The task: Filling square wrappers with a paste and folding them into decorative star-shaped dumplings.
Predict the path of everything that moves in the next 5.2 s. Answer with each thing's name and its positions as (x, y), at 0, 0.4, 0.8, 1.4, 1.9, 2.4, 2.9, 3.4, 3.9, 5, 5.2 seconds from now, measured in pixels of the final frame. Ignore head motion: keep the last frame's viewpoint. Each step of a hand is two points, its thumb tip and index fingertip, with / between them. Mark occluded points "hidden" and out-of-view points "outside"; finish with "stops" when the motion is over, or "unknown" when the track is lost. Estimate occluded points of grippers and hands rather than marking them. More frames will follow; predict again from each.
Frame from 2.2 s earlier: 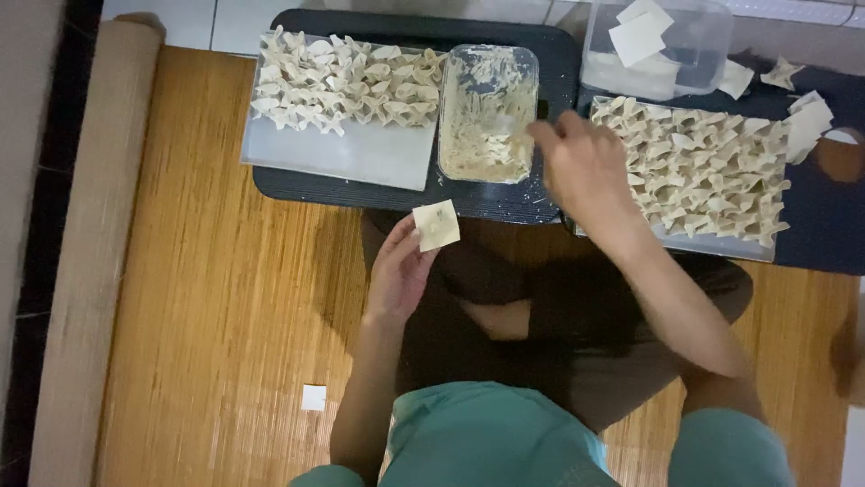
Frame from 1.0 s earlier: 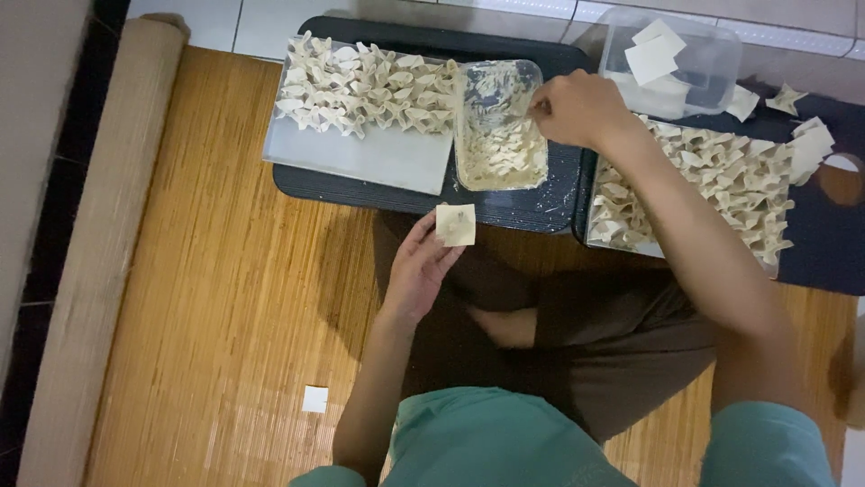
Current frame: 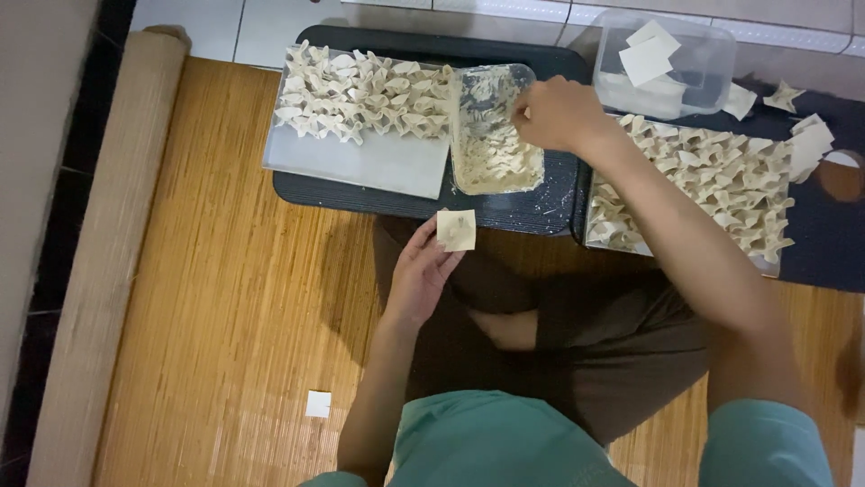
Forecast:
square dumpling wrapper: (456, 230) (456, 225) (456, 194) (462, 201) (447, 194) (460, 203) (446, 197) (443, 218) (447, 221) (443, 219) (440, 214)
metal fork: (514, 123) (523, 119) (524, 194) (539, 205) (552, 213) (549, 198) (564, 187) hidden hidden (535, 105) (525, 131)
left hand: (443, 239)/(444, 215) (442, 237)/(443, 209) (429, 211)/(436, 181) (444, 218)/(445, 185) (443, 223)/(423, 181) (444, 214)/(439, 178) (428, 208)/(414, 171) (423, 224)/(420, 192) (423, 227)/(428, 193) (419, 224)/(422, 191) (416, 220)/(418, 184)
right hand: (524, 116)/(512, 114) (527, 112)/(518, 115) (554, 198)/(537, 198) (584, 209)/(562, 213) (590, 217)/(575, 225) (604, 210)/(575, 210) (612, 207)/(587, 195) (564, 110)/(558, 114) (557, 111)/(556, 128) (552, 108)/(533, 105) (551, 141)/(527, 124)

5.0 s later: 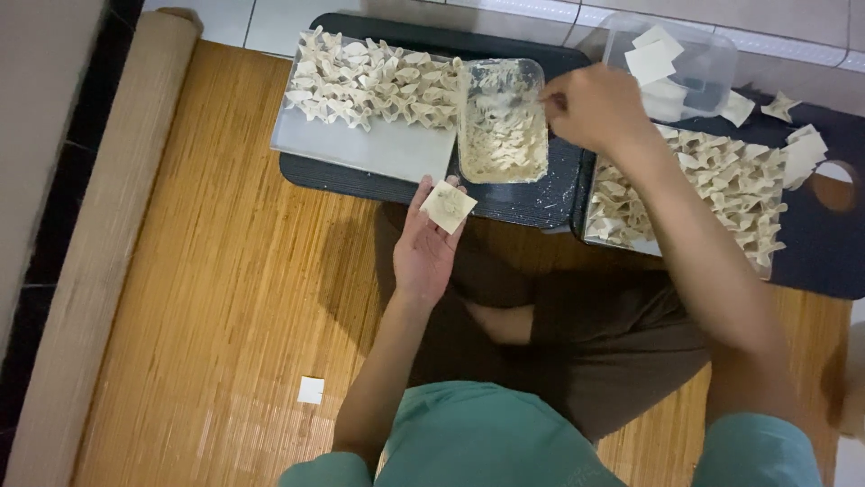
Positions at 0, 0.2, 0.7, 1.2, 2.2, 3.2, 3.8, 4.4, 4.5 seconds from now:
square dumpling wrapper: (447, 206) (445, 200) (457, 193) (447, 189) (453, 175) (441, 175) (463, 192) (487, 200) (491, 201)
metal fork: (542, 100) (532, 121) (516, 204) (553, 198) (546, 187) (550, 166) (542, 155) (556, 164) (556, 164)
left hand: (425, 208)/(428, 178) (422, 204)/(424, 170) (435, 200)/(434, 163) (429, 197)/(423, 159) (438, 202)/(427, 172) (429, 202)/(412, 175) (447, 220)/(432, 180) (488, 240)/(451, 200) (490, 244)/(456, 208)
right hand: (559, 103)/(540, 100) (557, 132)/(534, 115) (552, 211)/(535, 210) (592, 211)/(575, 206) (596, 200)/(571, 199) (587, 185)/(569, 171) (552, 167)/(541, 156) (508, 213)/(510, 203) (513, 209)/(514, 200)

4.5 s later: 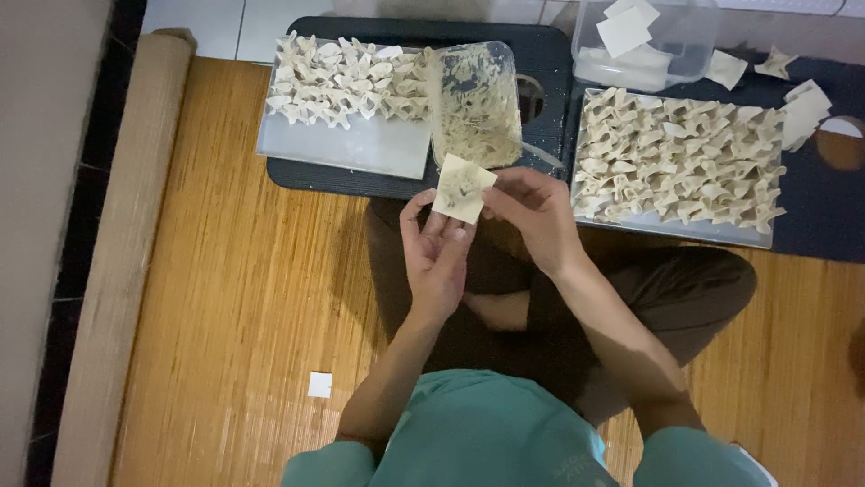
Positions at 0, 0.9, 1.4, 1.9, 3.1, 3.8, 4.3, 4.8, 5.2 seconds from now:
square dumpling wrapper: (462, 188) (469, 226) (474, 226) (494, 225) (501, 214) (502, 218) (505, 220) (490, 212) (498, 213)
left hand: (464, 231)/(429, 198) (475, 246)/(428, 192) (481, 236)/(428, 194) (495, 230)/(459, 188) (500, 242)/(468, 217) (495, 234)/(464, 210) (496, 235)/(459, 210) (481, 229)/(450, 210) (492, 233)/(436, 190)
right hand: (484, 195)/(486, 186) (493, 213)/(493, 205) (506, 212)/(502, 189) (519, 224)/(510, 213) (506, 224)/(502, 205) (504, 227)/(494, 210) (506, 216)/(495, 208) (498, 245)/(511, 223) (517, 214)/(516, 212)

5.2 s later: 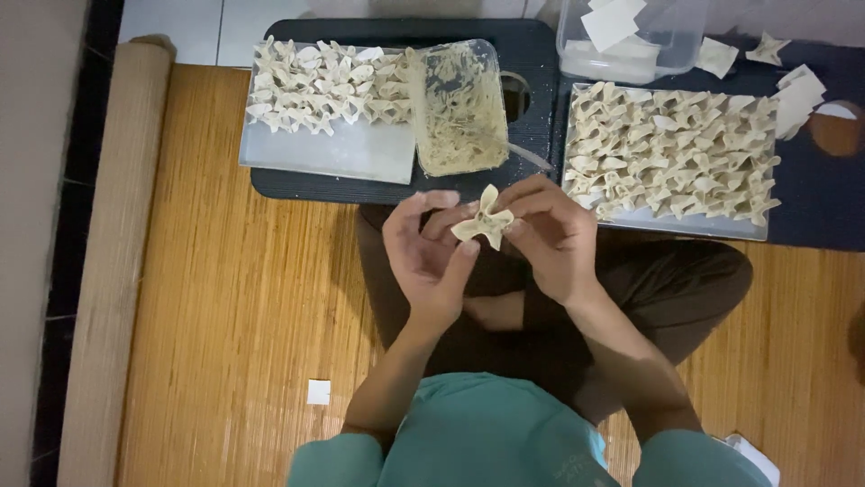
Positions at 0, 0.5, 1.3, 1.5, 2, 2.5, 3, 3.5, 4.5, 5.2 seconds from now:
square dumpling wrapper: (484, 221) (480, 227) (488, 241) (485, 238) (484, 240) (494, 234) (490, 233) (491, 234) (485, 215) (503, 214)
left hand: (479, 242)/(419, 200) (474, 237)/(433, 195) (478, 245)/(436, 195) (473, 241)/(430, 193) (474, 248)/(425, 214) (492, 252)/(438, 222) (499, 246)/(478, 214) (506, 249)/(478, 218) (467, 225)/(461, 227) (502, 234)/(465, 195)
right hand: (504, 221)/(503, 219) (495, 232)/(497, 223) (511, 224)/(503, 245) (513, 223)/(509, 242) (491, 247)/(496, 234) (500, 237)/(507, 216) (509, 222)/(517, 211) (514, 210)/(508, 226) (522, 203)/(509, 214) (522, 181)/(519, 188)

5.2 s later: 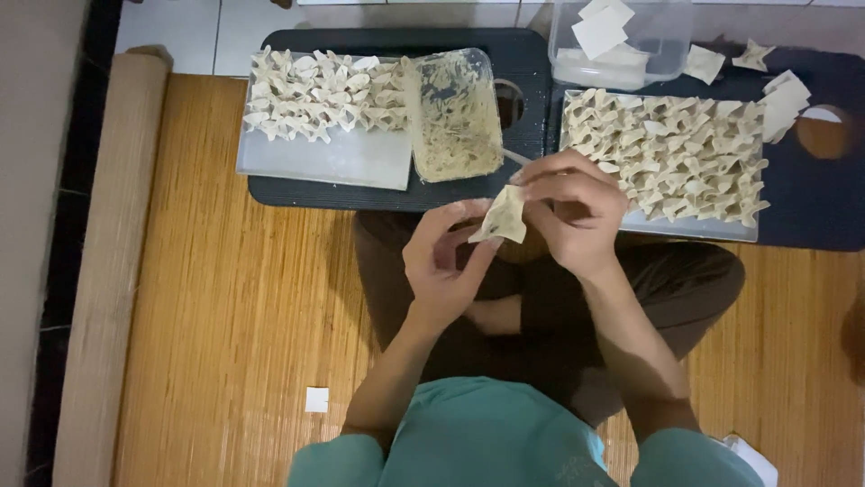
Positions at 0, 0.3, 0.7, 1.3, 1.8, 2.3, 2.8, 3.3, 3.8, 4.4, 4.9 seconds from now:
left hand: (501, 237)/(464, 199) (495, 233)/(476, 200) (500, 238)/(481, 199) (473, 216)/(453, 193) (450, 215)/(449, 179) (477, 221)/(481, 204) (492, 236)/(490, 231) (493, 230)/(488, 229) (494, 225)/(484, 229) (489, 226)/(483, 227) (484, 225)/(488, 228)
right hand: (519, 185)/(517, 192) (519, 211)/(533, 184) (498, 216)/(498, 202) (506, 204)/(505, 195) (525, 193)/(523, 189) (508, 216)/(502, 196) (508, 234)/(506, 221) (509, 234)/(504, 218) (503, 231)/(505, 218) (497, 234)/(496, 218) (500, 228)/(502, 212)

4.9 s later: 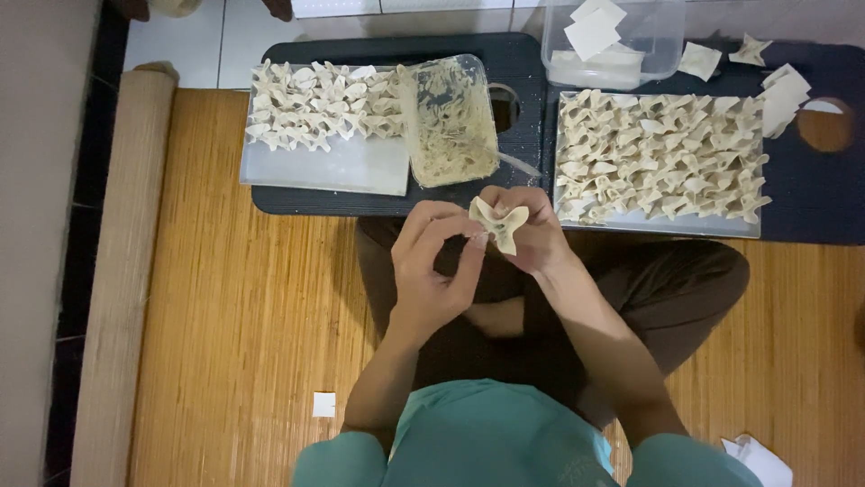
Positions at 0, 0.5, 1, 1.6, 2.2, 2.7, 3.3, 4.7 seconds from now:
square dumpling wrapper: (499, 223) (501, 219) (490, 216) (490, 217) (490, 216) (491, 218) (495, 220) (485, 212)
left hand: (477, 228)/(480, 231) (491, 233)/(450, 216) (483, 226)/(448, 210) (481, 224)/(469, 213) (474, 224)/(469, 211) (476, 226)/(490, 228) (475, 235)/(458, 213) (475, 224)/(478, 224)
right hand: (497, 230)/(498, 214) (496, 226)/(500, 211) (492, 218)/(490, 211) (494, 211)/(491, 208) (498, 214)/(491, 206) (496, 216)/(489, 212) (503, 213)/(491, 213) (490, 204)/(481, 201)

